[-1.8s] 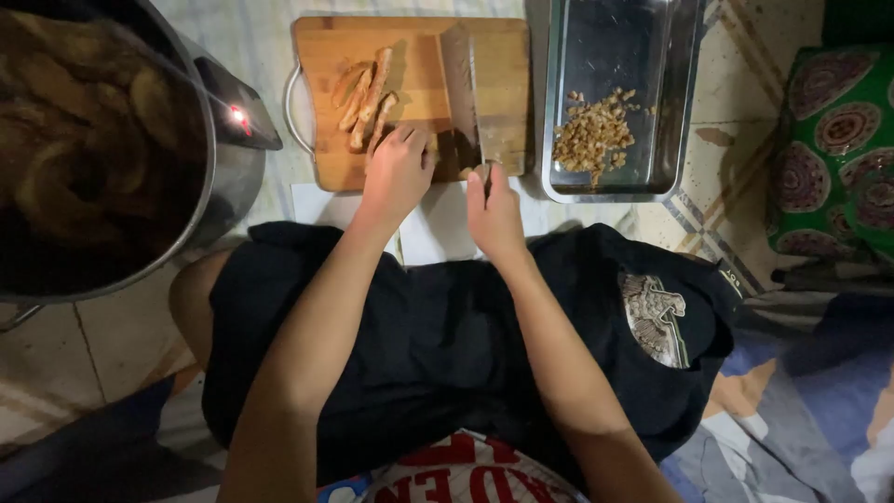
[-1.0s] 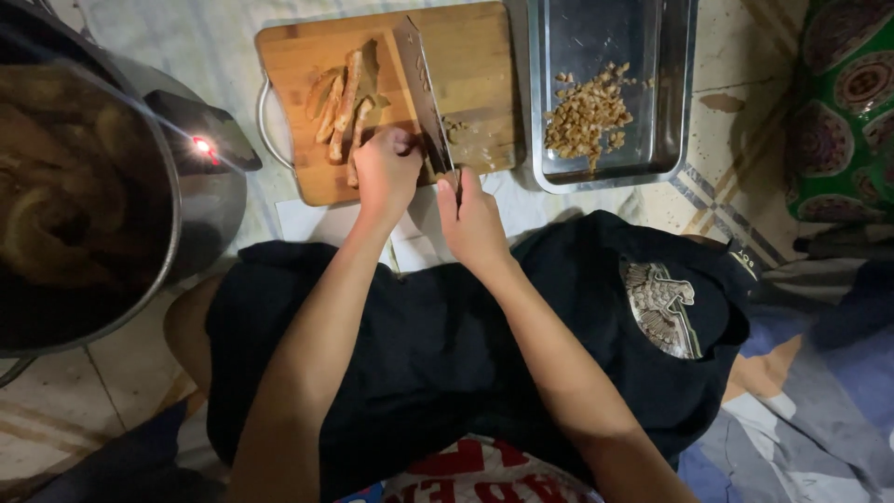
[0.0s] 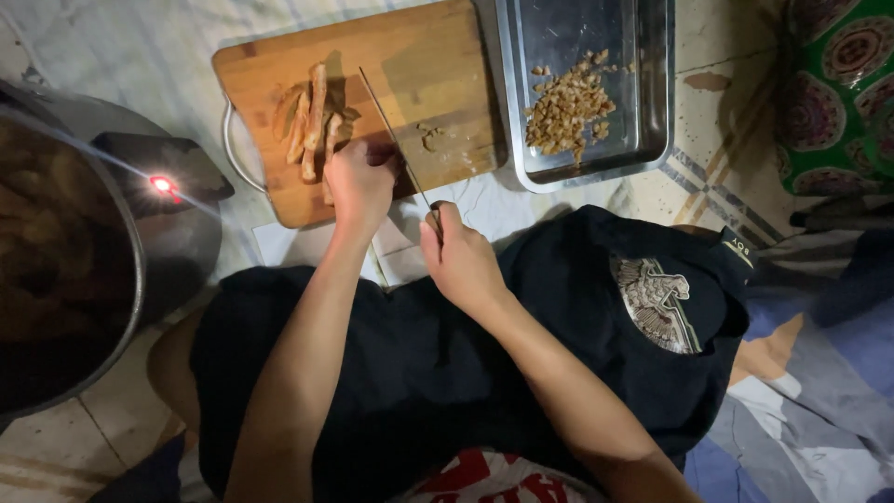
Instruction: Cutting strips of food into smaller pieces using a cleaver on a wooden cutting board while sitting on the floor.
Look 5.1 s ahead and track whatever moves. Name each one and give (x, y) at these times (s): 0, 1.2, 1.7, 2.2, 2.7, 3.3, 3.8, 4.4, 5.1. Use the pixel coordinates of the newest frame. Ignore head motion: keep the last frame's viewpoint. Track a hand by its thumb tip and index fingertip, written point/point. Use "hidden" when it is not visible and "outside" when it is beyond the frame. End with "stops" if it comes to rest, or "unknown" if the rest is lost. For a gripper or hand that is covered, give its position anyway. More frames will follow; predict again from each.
steel cleaver: (394, 137) (408, 78) (393, 102) (396, 115) (401, 129) (409, 75) (481, 95) (451, 101) (427, 112)
left hand: (402, 156)/(393, 151) (391, 161)/(386, 150) (390, 161)/(387, 152) (386, 164)/(386, 153) (388, 161)/(388, 150) (389, 154)/(379, 149) (427, 183)/(402, 171) (398, 161)/(394, 159) (404, 161)/(403, 157)
right hand: (425, 226)/(434, 227) (436, 153)/(437, 164) (426, 187)/(435, 198) (427, 201)/(437, 210) (433, 207)/(442, 218) (453, 155)/(448, 165) (503, 173)/(499, 187) (478, 185)/(477, 198) (461, 191)/(463, 206)

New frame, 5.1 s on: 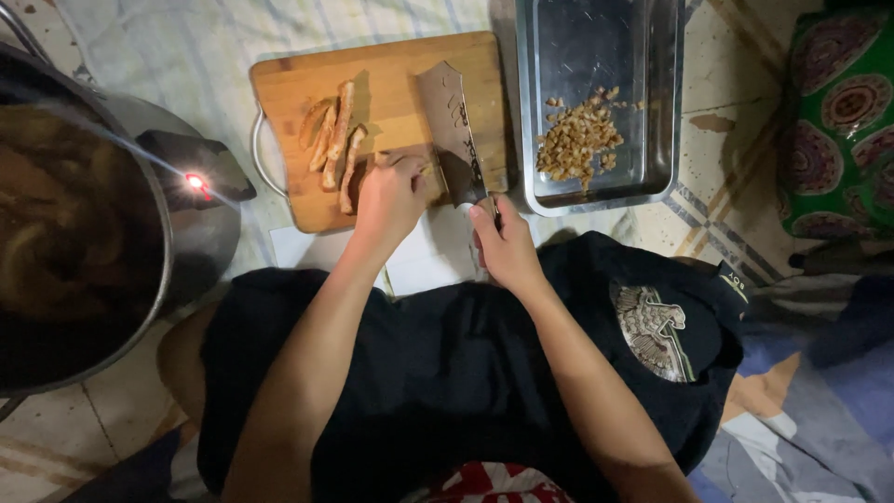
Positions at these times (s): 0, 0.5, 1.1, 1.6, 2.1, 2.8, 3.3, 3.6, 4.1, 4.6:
steel cleaver: (451, 133) (446, 138) (442, 133) (437, 135) (432, 147) (428, 92) (439, 119) (434, 122) (447, 131) (421, 134)
right hand: (477, 208)/(477, 223) (472, 213)/(471, 220) (467, 212)/(469, 227) (455, 216)/(462, 219) (448, 226)/(455, 233) (447, 163)/(460, 168) (460, 192)/(467, 210) (455, 199)/(460, 215) (463, 211)/(471, 219) (442, 213)/(452, 222)

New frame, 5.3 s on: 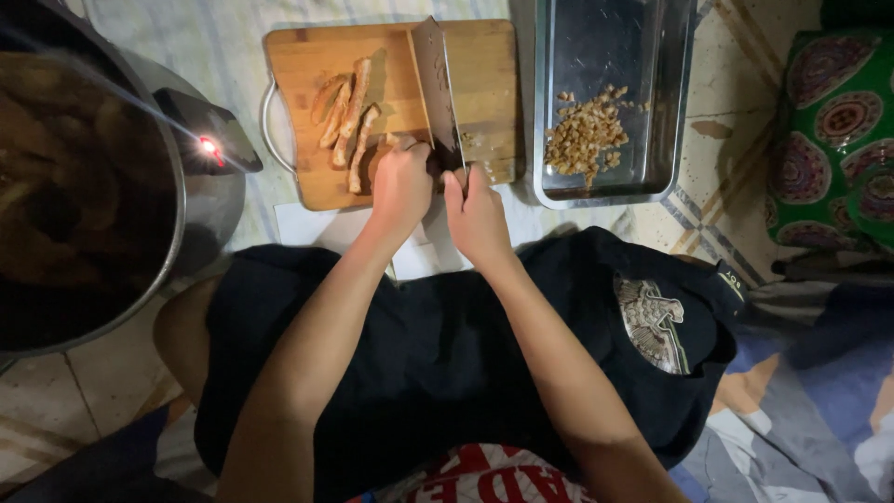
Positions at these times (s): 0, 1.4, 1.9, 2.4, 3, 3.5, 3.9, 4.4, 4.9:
steel cleaver: (437, 95) (548, 96) (570, 95) (534, 101) (455, 122) (437, 123) (429, 112) (438, 139) (514, 99)
left hand: (422, 169)/(420, 170) (466, 168)/(458, 143) (475, 156)/(464, 151) (425, 165)/(424, 156) (426, 166)/(423, 163) (422, 169)/(419, 166) (422, 170)/(419, 167) (417, 160)/(415, 156) (405, 166)/(409, 159)
right hand: (450, 177)/(458, 193) (542, 167)/(534, 185) (556, 166)/(548, 183) (532, 179)/(524, 197) (473, 200)/(475, 219) (454, 202)/(462, 208) (438, 191)/(453, 205) (455, 215)/(463, 229) (528, 181)/(522, 202)

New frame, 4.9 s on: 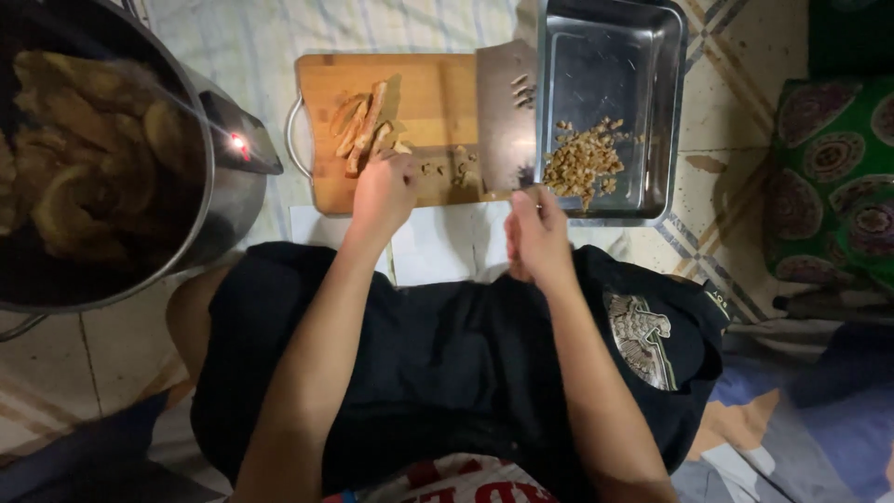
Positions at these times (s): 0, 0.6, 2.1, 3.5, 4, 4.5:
steel cleaver: (507, 117) (546, 124) (460, 151) (456, 140) (456, 147) (560, 126)
small heap of diced food: (458, 166) (472, 171) (480, 176) stops
left hand: (411, 178)/(414, 173) (467, 188)/(465, 170) (432, 193)/(430, 186) (433, 191)/(428, 191) (434, 188)/(431, 186) (439, 190)/(440, 192)
right hand: (519, 191)/(513, 210) (546, 194)/(539, 206) (471, 222)/(471, 230) (467, 205)/(469, 222) (469, 210)/(477, 223) (567, 194)/(559, 211)

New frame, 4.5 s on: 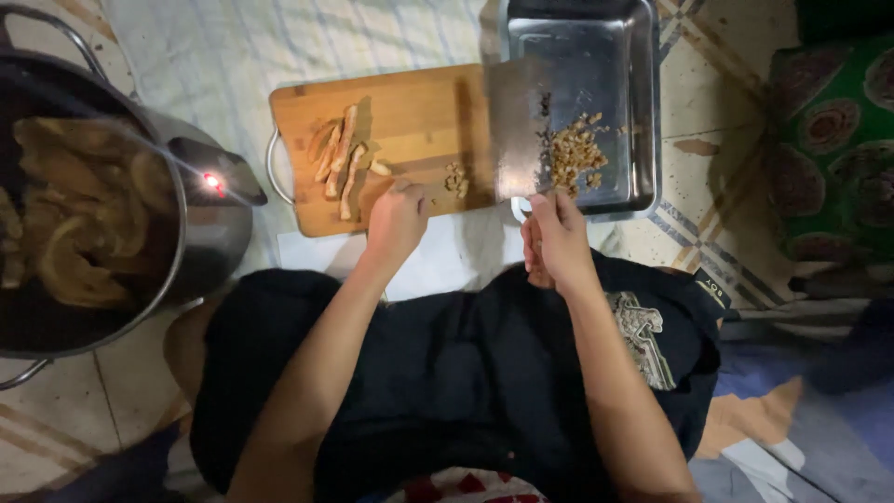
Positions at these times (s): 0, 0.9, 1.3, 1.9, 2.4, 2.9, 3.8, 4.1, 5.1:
steel cleaver: (520, 129) (539, 118) (506, 132) (421, 159) (419, 136) (495, 121) (491, 163) (479, 170) (605, 147)
small heap of diced food: (457, 180) (457, 180) (457, 180) (457, 180) (457, 180) (457, 180) (456, 184) (459, 185) (565, 160)
left hand: (419, 202)/(421, 205) (442, 168)/(441, 168) (423, 193)/(420, 188) (418, 197)/(415, 193) (418, 201)/(416, 196) (424, 198)/(425, 190) (460, 203)/(452, 164) (451, 195)/(451, 166) (534, 169)/(553, 147)
right hand: (535, 196)/(529, 214) (538, 188)/(530, 204) (514, 198)/(509, 219) (441, 222)/(450, 231) (432, 202)/(448, 213) (512, 188)/(506, 207) (505, 228)/(497, 230) (498, 230)/(490, 240) (596, 214)/(595, 235)

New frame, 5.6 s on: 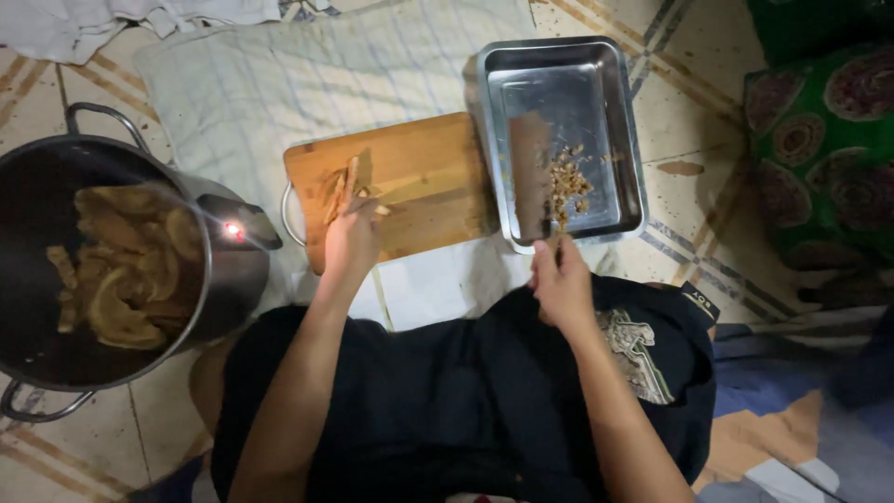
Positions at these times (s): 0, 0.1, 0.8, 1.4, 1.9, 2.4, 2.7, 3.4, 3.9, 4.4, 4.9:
steel cleaver: (529, 175) (499, 187) (390, 193) (390, 190) (393, 188) (384, 183) (396, 168) (379, 181) (376, 183) (388, 211) (380, 176)
curved strip of cooked food: (353, 212) (358, 208) (384, 215) (385, 211) (389, 210) (392, 212) (389, 211) stops
left hand: (377, 223)/(383, 208) (379, 224)/(384, 212) (397, 232)/(394, 227) (397, 232)/(393, 228) (399, 229)/(396, 231) (407, 228)/(400, 235) (405, 232)/(402, 228) (397, 232)/(395, 229) stops
right hand: (540, 243)/(539, 259) (514, 254)/(516, 271) (408, 250)/(425, 260) (407, 247)/(423, 258) (412, 247)/(424, 256) (406, 242)/(417, 251) (419, 225)/(429, 238) (401, 236)/(416, 251) (396, 240)/(412, 254) (405, 269)/(417, 280) (401, 233)/(413, 240)

